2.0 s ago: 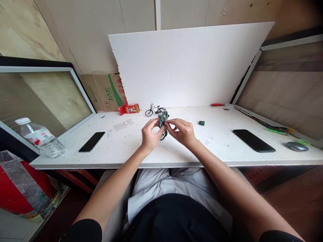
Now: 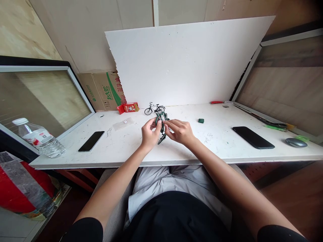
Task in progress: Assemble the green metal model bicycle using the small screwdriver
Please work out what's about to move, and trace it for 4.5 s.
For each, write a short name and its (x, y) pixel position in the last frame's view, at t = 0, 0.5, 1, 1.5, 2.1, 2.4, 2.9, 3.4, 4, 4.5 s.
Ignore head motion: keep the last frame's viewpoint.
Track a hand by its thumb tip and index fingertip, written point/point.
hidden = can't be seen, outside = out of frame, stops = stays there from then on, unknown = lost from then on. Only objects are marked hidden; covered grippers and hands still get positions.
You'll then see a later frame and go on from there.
left hand: (161, 121)/(161, 119) (161, 121)/(160, 120) (161, 121)/(160, 120) (162, 122)/(160, 122) (161, 123)/(161, 124) (162, 124)/(162, 124) (165, 126)/(163, 123) (165, 127)/(161, 128) (166, 123)/(164, 123) (158, 123)/(157, 124)
right hand: (166, 126)/(163, 124) (166, 127)/(163, 125) (165, 128)/(162, 126) (165, 128)/(162, 127) (165, 129)/(162, 126) (166, 128)/(163, 125) (167, 128)/(163, 126) (166, 128)/(163, 126) (170, 121)/(163, 123) (174, 117)/(171, 117)

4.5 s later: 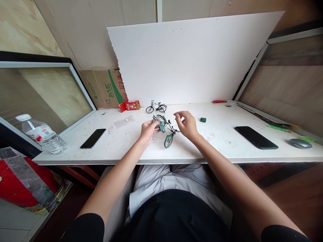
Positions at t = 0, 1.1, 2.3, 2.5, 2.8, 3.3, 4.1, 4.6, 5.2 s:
green metal model bicycle: (166, 128) (167, 137) (166, 141) (166, 141) (166, 141) (162, 136) (159, 123) (157, 119) (157, 119)
left hand: (161, 122)/(159, 122) (163, 128)/(163, 128) (166, 132)/(166, 132) (166, 132)/(166, 132) (166, 132)/(166, 132) (166, 126)/(165, 127) (162, 118)/(160, 113) stops
right hand: (177, 115)/(174, 116) (173, 115)/(173, 117) (171, 119)/(171, 121) (171, 119)/(171, 121) (171, 119)/(170, 121) (170, 119)/(171, 122) (171, 119)/(173, 125) (170, 119)/(170, 126) (171, 116)/(173, 125)

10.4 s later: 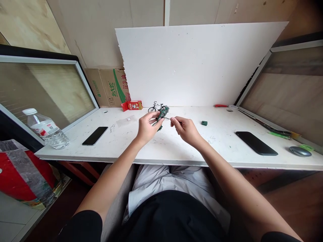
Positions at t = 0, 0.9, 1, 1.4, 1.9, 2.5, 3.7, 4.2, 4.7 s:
green metal model bicycle: (161, 117) (160, 119) (161, 118) (161, 117) (158, 113) (160, 116) (168, 122) stops
small black screwdriver: (170, 119) (170, 121) (171, 121) (170, 121) (170, 121) (175, 135) stops
left hand: (164, 119)/(162, 113) (164, 121)/(161, 115) (165, 121)/(161, 116) (163, 120)/(162, 114) (158, 117)/(154, 112) (155, 115)/(153, 114) (163, 125)/(162, 124) (156, 121)/(160, 120) (161, 128)/(163, 121)
right hand: (170, 118)/(172, 128) (169, 122)/(170, 128) (170, 121)/(170, 129) (171, 118)/(170, 129) (173, 119)/(171, 128) (174, 122)/(169, 125) (176, 120)/(177, 120) (175, 121)/(176, 121) (177, 119)/(178, 119)

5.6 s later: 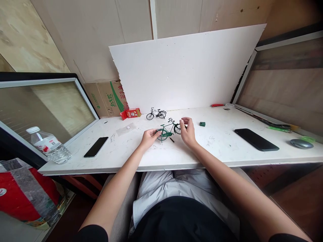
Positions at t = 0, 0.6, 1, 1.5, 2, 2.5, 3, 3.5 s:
green metal model bicycle: (168, 130) (166, 127) (166, 127) (169, 127) (167, 131) (163, 128) (165, 128) (162, 124)
left hand: (162, 131)/(162, 130) (158, 128)/(157, 128) (159, 129)/(159, 127) (163, 132)/(162, 130) (167, 136)/(166, 132) (160, 129)/(159, 129) (163, 129)/(162, 130) (159, 125)/(158, 125)
right hand: (182, 120)/(181, 119) (168, 131)/(166, 129) (166, 133)/(167, 134) (167, 132)/(168, 132) (169, 129)/(172, 132) (169, 130)/(168, 130) (167, 132)/(166, 131) (167, 131)/(165, 132)

